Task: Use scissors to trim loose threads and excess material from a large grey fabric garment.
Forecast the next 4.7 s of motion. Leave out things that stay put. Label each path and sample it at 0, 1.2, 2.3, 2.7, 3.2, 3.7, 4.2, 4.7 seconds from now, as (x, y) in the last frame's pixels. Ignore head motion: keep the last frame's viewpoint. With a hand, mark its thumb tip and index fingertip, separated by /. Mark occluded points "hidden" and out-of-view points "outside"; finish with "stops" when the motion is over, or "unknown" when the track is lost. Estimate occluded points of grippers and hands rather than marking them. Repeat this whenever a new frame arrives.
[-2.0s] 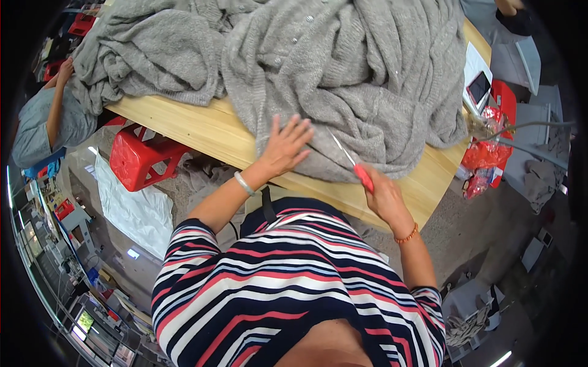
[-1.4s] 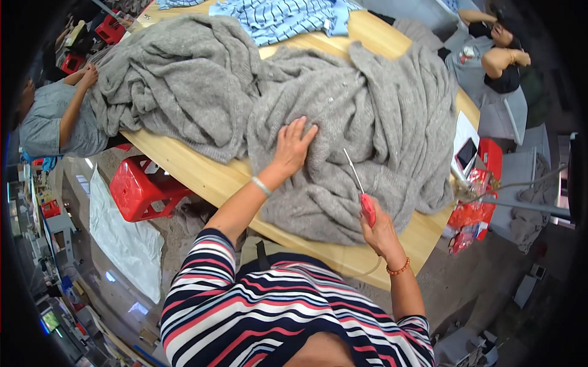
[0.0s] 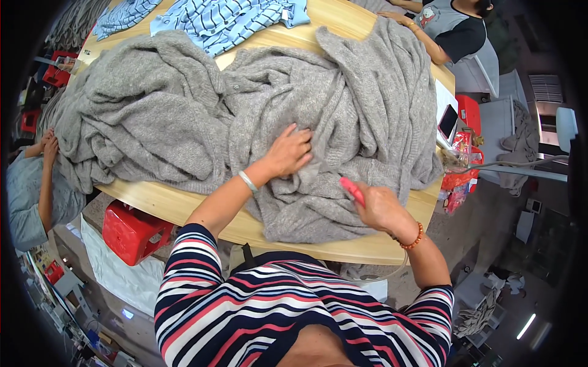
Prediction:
red-handled corded tool with metal blade: (348, 186) (358, 189) (381, 176) (376, 179) (369, 189) (396, 212) (392, 217) (373, 241)
grey knit buttoned cardigan: (331, 138) (334, 137) (381, 153) (363, 140) (362, 133) (357, 153) (366, 139) (368, 132)
left hand: (307, 155)/(310, 140) (301, 160)/(309, 145) (292, 201)/(290, 200) (284, 224)/(283, 200) (268, 207)/(275, 201) (291, 205)/(294, 179) (343, 171)/(353, 159) (341, 175)/(341, 177)
right hand: (360, 200)/(357, 184) (363, 209)/(363, 197) (378, 198)/(383, 179) (375, 197)/(377, 179) (365, 205)/(366, 192) (389, 223)/(395, 211) (387, 227)/(392, 216) (375, 258)/(371, 245)

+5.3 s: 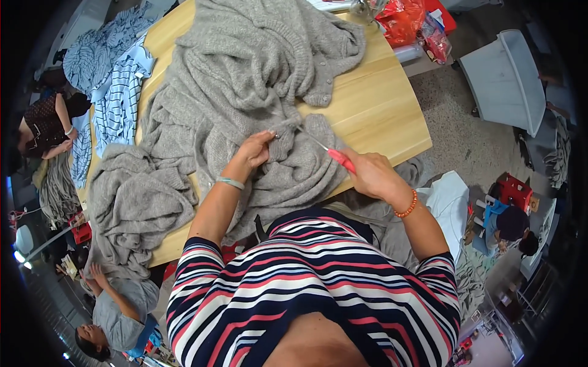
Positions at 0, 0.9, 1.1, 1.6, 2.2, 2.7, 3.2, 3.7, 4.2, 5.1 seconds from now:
red-handled corded tool with metal blade: (334, 154) (327, 164) (329, 158) (342, 137) (335, 110) (328, 115) (278, 84) (299, 119) (284, 138) (284, 112)
grey knit buttoned cardigan: (262, 87) (257, 90) (257, 90) (257, 97) (229, 100) (254, 82) (244, 88) (227, 117) (233, 106) (238, 103)
left hand: (273, 129)/(279, 127) (275, 109)/(285, 107) (276, 110)/(285, 108) (258, 116)/(267, 110) (233, 177)/(233, 172) (221, 51)/(203, 52) (239, 83)/(241, 85) (243, 177)/(242, 169) (232, 139)/(235, 140) (222, 101)/(222, 100)
right hand: (354, 168)/(346, 156) (343, 176)/(338, 166) (347, 171)/(342, 160) (352, 156)/(341, 136) (342, 126)/(333, 108) (337, 130)/(327, 111) (296, 99)/(290, 85) (315, 135)/(299, 116) (304, 152)/(287, 138) (300, 129)/(281, 112)

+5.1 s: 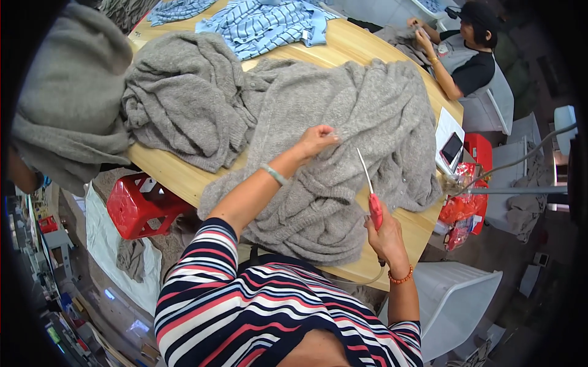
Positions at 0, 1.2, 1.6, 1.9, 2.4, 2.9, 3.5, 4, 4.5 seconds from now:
red-handled corded tool with metal blade: (374, 201) (398, 145) (337, 144) (317, 150) (313, 150) (319, 150) (317, 147) (316, 153) (343, 174)
grey knit buttoned cardigan: (335, 147) (322, 150) (310, 146) (300, 128) (300, 128) (300, 128) (300, 128) (300, 128) (319, 143)
left hand: (337, 138)/(335, 135) (312, 242)/(324, 236) (235, 183)/(225, 165) (238, 173)/(230, 157) (239, 171)/(236, 154) (206, 165)/(199, 146) (104, 179)/(92, 189) (177, 135)/(179, 131) (288, 140)/(280, 124)
right hand: (370, 221)/(372, 199) (390, 163)/(391, 143) (336, 158)/(335, 142) (314, 163)/(315, 155) (311, 163)/(314, 150) (318, 164)/(321, 147) (316, 163)/(320, 144) (313, 163)/(314, 148) (336, 188)/(345, 168)

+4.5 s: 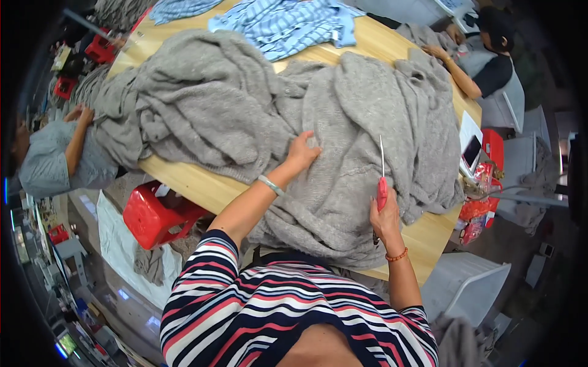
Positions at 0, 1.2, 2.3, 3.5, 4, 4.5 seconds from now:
red-handled corded tool with metal blade: (382, 184) (441, 233) (432, 209) (409, 229) (416, 219) (407, 216)
grey knit buttoned cardigan: (363, 156) (449, 185) (387, 162) (389, 158) (394, 160) (394, 158)
left hand: (325, 149)/(315, 131) (433, 125)/(433, 125) (360, 212)/(371, 204) (389, 164)/(386, 161) (390, 167)/(391, 164) (389, 165)/(392, 169)
right hand: (376, 198)/(384, 178) (430, 241)/(440, 230) (426, 226)/(429, 207) (408, 248)/(411, 231) (414, 238)/(417, 225) (409, 234)/(409, 225)

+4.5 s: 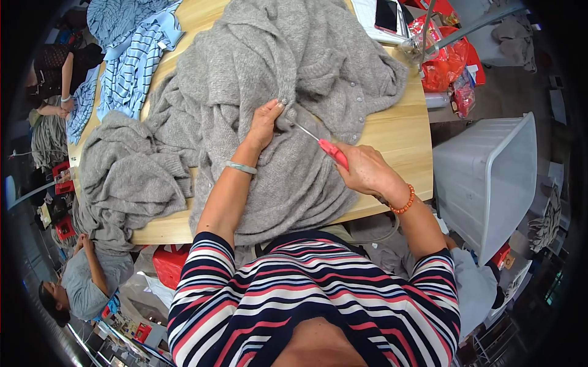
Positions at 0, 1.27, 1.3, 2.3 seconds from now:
red-handled corded tool with metal blade: (326, 146) (383, 156) (380, 161) (393, 164)
grey knit buttoned cardigan: (276, 96) (289, 89) (289, 89) (282, 86)
left hand: (283, 104)/(290, 104) (358, 120)/(363, 92) (359, 121)/(363, 92) (333, 123)/(342, 90)
right hand: (341, 165)/(339, 154) (385, 174)/(387, 164) (384, 179)/(386, 169) (391, 181)/(392, 164)

